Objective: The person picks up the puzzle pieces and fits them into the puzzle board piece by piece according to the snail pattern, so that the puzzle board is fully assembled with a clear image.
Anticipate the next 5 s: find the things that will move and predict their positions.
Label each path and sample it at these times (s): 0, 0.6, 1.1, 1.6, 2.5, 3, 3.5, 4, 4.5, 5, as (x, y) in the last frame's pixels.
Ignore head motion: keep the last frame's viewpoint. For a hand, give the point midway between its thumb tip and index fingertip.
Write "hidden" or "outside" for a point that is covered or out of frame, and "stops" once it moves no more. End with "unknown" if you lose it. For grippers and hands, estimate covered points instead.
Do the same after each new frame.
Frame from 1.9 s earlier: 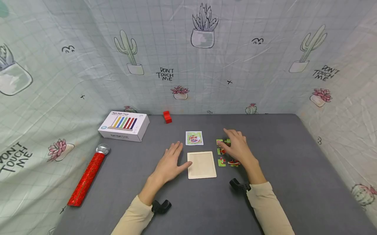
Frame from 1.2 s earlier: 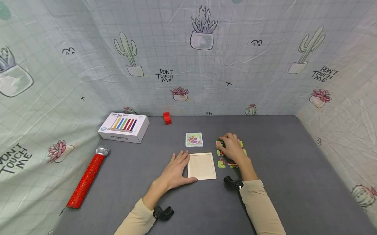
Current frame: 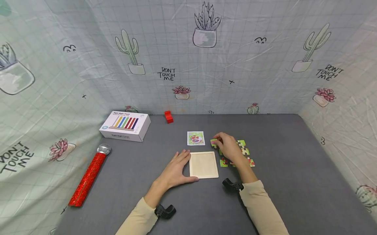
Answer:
green corner puzzle piece: (214, 143) (200, 151) (195, 156) stops
right hand: (212, 141) (199, 149) (195, 154) (195, 156) (195, 155) (200, 148) (211, 141) (222, 138) (230, 138) (233, 141)

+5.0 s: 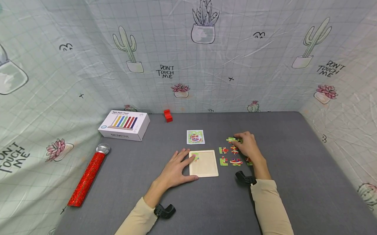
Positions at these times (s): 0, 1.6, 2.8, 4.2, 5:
green edge puzzle piece: (232, 140) (227, 137) (204, 151) (201, 155) (202, 155)
right hand: (233, 140) (229, 138) (206, 149) (201, 154) (201, 154)

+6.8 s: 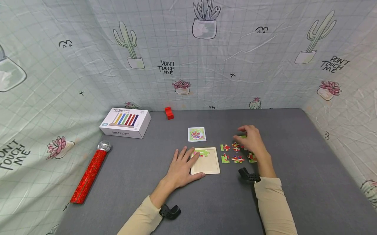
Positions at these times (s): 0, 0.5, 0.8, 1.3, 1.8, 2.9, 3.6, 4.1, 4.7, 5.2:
green corner puzzle piece: (243, 138) (243, 138) (243, 138) (243, 138) (242, 136) (241, 136) (240, 135) (239, 135) (233, 134) (224, 139)
right hand: (236, 134) (241, 135) (242, 136) (242, 137) (241, 136) (241, 135) (240, 134) (239, 134) (234, 134) (224, 138)

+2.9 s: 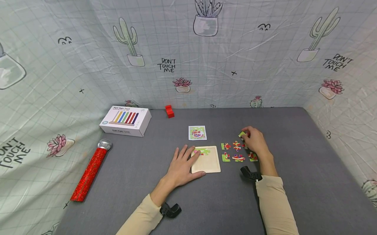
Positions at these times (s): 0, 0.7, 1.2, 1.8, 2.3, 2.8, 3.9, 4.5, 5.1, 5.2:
green corner puzzle piece: (242, 134) (241, 134) (240, 134) (234, 133) (225, 137) (217, 143) (212, 150) stops
right hand: (241, 133) (241, 133) (240, 133) (235, 133) (225, 137) (217, 142) (211, 150) stops

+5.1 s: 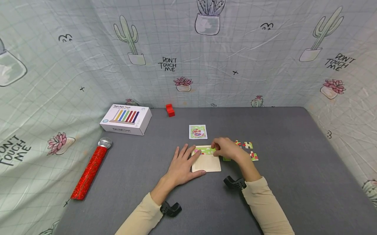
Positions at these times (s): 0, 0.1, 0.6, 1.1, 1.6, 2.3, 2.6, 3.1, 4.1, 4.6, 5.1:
right hand: (212, 152) (212, 152) (212, 151) (211, 150) (218, 144) (225, 143) stops

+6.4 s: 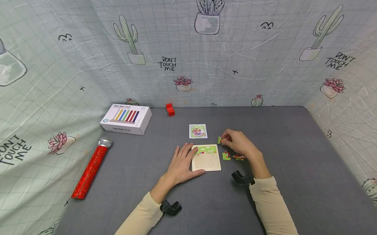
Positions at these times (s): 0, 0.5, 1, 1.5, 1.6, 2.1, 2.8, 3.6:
green and red edge puzzle piece: (222, 140) (209, 145) (201, 154) (198, 157) stops
right hand: (221, 142) (210, 146) (202, 153) (199, 156) stops

